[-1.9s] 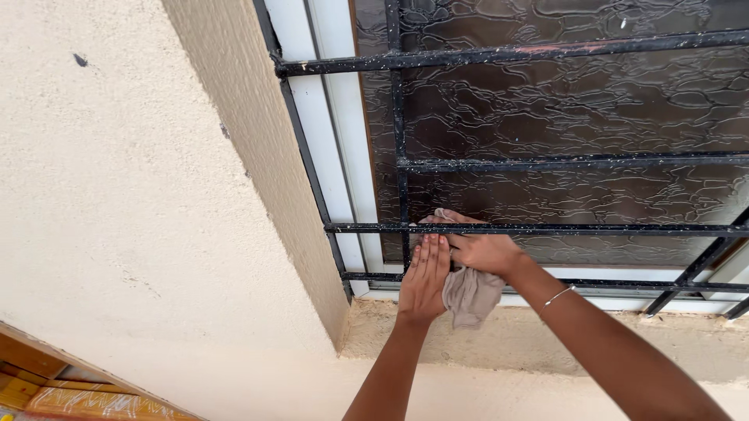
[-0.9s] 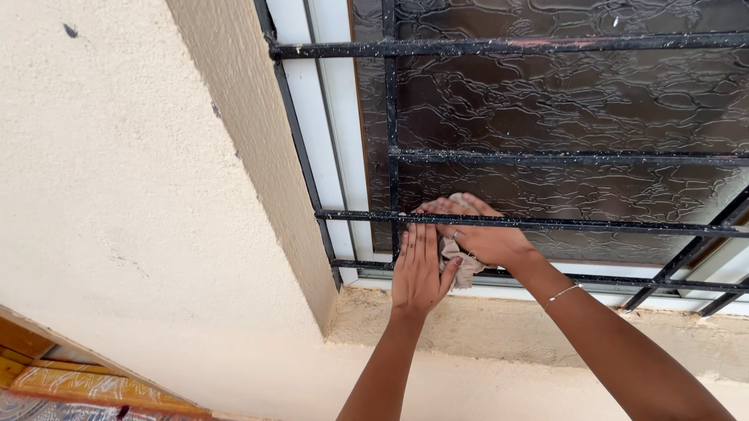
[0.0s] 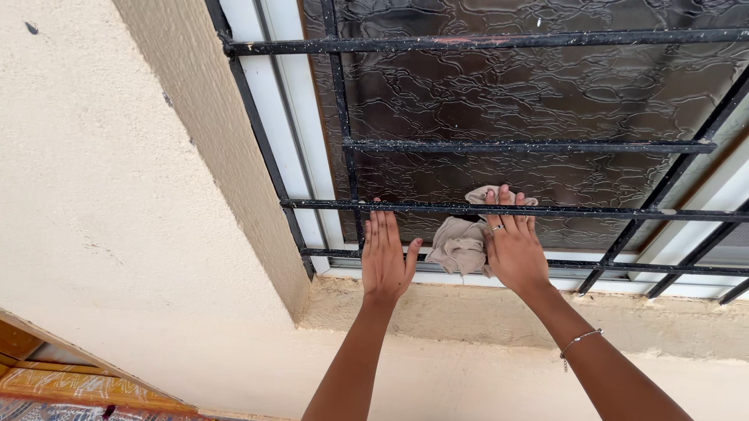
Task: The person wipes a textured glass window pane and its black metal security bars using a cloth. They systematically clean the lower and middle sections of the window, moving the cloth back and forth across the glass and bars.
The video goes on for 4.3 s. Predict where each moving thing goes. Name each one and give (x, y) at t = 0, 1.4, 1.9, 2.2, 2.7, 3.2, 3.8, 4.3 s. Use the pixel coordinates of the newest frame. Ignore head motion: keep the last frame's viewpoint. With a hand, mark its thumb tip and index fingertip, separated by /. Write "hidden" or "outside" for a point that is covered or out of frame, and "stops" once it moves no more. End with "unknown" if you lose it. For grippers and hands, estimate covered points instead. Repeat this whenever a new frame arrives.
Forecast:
beige cleaning cloth: (466, 240) (535, 225) (557, 227) (569, 233) (562, 241) (513, 218) (422, 260) (400, 239)
left hand: (417, 237)/(385, 208) (453, 236)/(436, 202) (452, 233)/(435, 199) (449, 234)/(435, 199) (450, 234)/(436, 198) (451, 232)/(434, 199) (370, 278)/(343, 250) (373, 261)/(349, 233)
right hand: (488, 229)/(491, 190) (522, 211)/(544, 209) (552, 203)/(578, 205) (562, 200)/(589, 198) (546, 202)/(557, 200) (506, 197)/(533, 166) (421, 237)/(386, 250) (388, 222)/(368, 207)

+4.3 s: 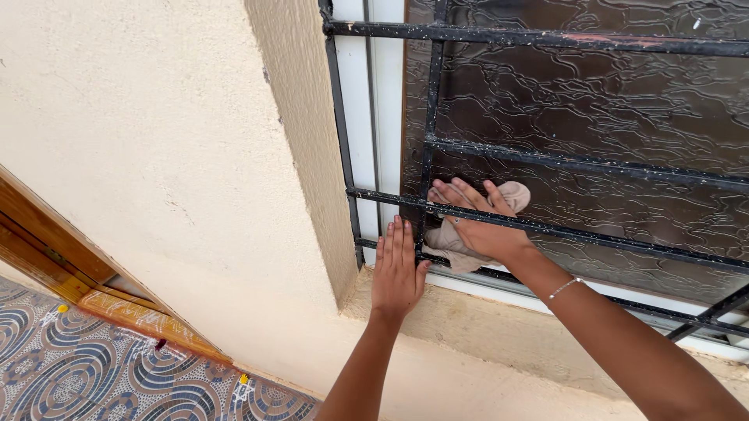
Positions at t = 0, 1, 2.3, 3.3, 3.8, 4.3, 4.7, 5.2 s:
beige cleaning cloth: (459, 241) (547, 295) (503, 309) (477, 310) (500, 324) (532, 330) (532, 326) (534, 324)
left hand: (425, 258)/(405, 224) (423, 259)/(402, 224) (463, 282)/(455, 246) (460, 282)/(457, 249) (460, 280)/(458, 247) (504, 298)/(505, 263) (518, 291)/(510, 258) (530, 292)/(530, 258)
right hand: (449, 221)/(431, 201) (531, 265)/(493, 253) (515, 285)/(536, 260) (488, 302)/(480, 274) (507, 284)/(543, 263) (550, 300)/(566, 277) (525, 298)/(523, 269) (531, 296)/(536, 263)

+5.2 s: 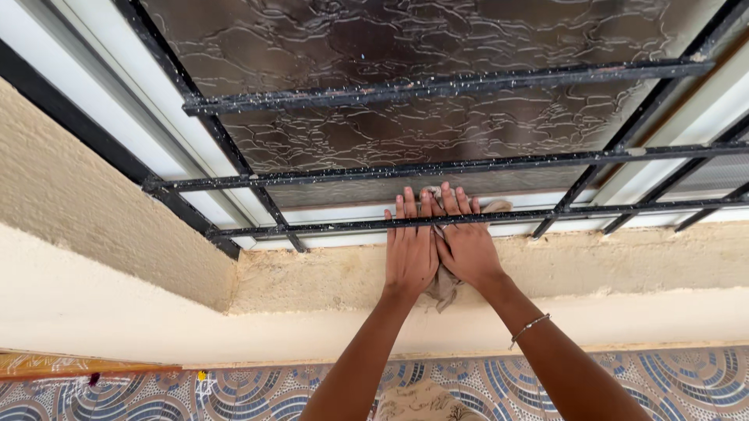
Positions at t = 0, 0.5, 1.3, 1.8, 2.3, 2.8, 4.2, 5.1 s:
beige cleaning cloth: (442, 262) (445, 257) (444, 263) (439, 274) (446, 251) (439, 255) (437, 252) (547, 271)
left hand: (432, 229)/(424, 193) (434, 237)/(428, 201) (429, 252)/(424, 215) (430, 246)/(410, 213) (426, 244)/(403, 213) (425, 245)/(403, 215) (427, 246)/(407, 218) (432, 248)/(414, 219)
right hand: (435, 232)/(432, 196) (443, 237)/(438, 198) (450, 236)/(452, 199) (440, 245)/(438, 207) (455, 228)/(442, 203) (441, 247)/(417, 222) (455, 254)/(438, 224) (555, 240)/(563, 219)

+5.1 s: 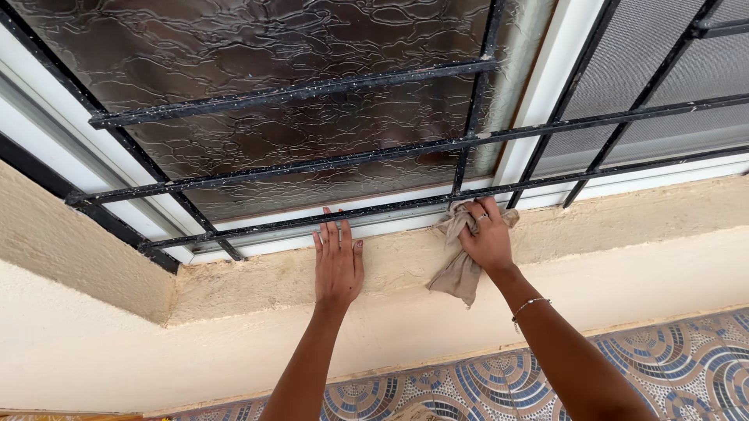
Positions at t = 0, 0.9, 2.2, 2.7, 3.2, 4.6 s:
beige cleaning cloth: (461, 253) (453, 244) (373, 252) (342, 265) (357, 260) (309, 277)
left hand: (358, 241)/(342, 219) (400, 241)/(390, 210) (339, 240)/(321, 209) (337, 248)/(328, 227) (308, 255)/(288, 226) (289, 258)/(265, 225)
right hand: (465, 225)/(468, 207) (466, 211)/(467, 206) (371, 229)/(380, 200) (336, 245)/(330, 221) (355, 240)/(370, 213) (301, 256)/(259, 233)

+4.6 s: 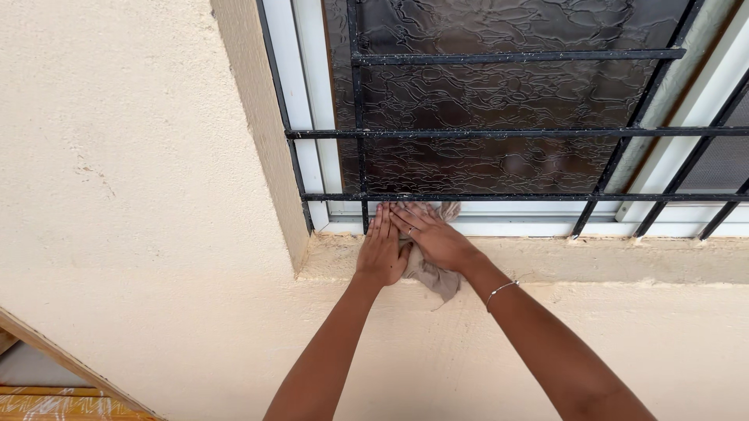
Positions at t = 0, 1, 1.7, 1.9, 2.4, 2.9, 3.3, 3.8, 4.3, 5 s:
beige cleaning cloth: (428, 260) (403, 234) (473, 262) (517, 261) (388, 281) (524, 286) (414, 277) (576, 274) (665, 290) (662, 286)
left hand: (410, 241)/(393, 207) (377, 240)/(348, 203) (377, 248)/(348, 217) (382, 253)/(354, 224) (371, 255)/(347, 229) (375, 252)/(351, 226) (377, 261)/(356, 230) (463, 271)/(448, 242) (570, 287)/(550, 257) (573, 286)/(551, 257)
right hand: (422, 240)/(391, 212) (392, 214)/(380, 191) (473, 236)/(462, 221) (530, 233)/(532, 220) (382, 252)/(377, 234) (522, 274)/(525, 262) (410, 270)/(406, 256) (559, 268)/(562, 250) (659, 270)/(655, 259) (658, 272)/(657, 251)

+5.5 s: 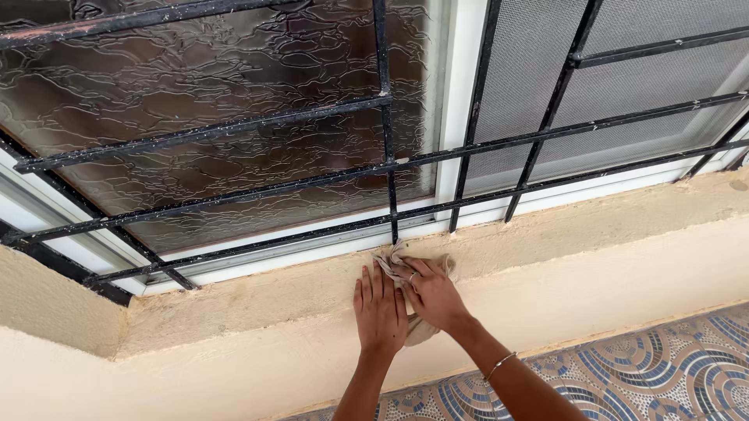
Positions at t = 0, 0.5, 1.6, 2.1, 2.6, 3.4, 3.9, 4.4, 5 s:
beige cleaning cloth: (412, 290) (421, 270) (420, 277) (431, 218) (425, 230) (424, 253) (402, 244) (367, 230) (361, 249)
left hand: (398, 291)/(382, 265) (389, 269)/(377, 246) (411, 298)/(398, 262) (446, 258)/(417, 215) (403, 267)/(371, 233) (399, 272)/(376, 226) (363, 269)/(340, 231) (337, 261)/(318, 224) (319, 269)/(300, 230)
right hand: (407, 285)/(396, 267) (414, 269)/(391, 249) (427, 282)/(409, 275) (457, 237)/(430, 216) (413, 256)/(412, 219) (422, 227)/(419, 204) (410, 243)/(402, 218) (361, 256)/(352, 223) (361, 228)/(371, 198)

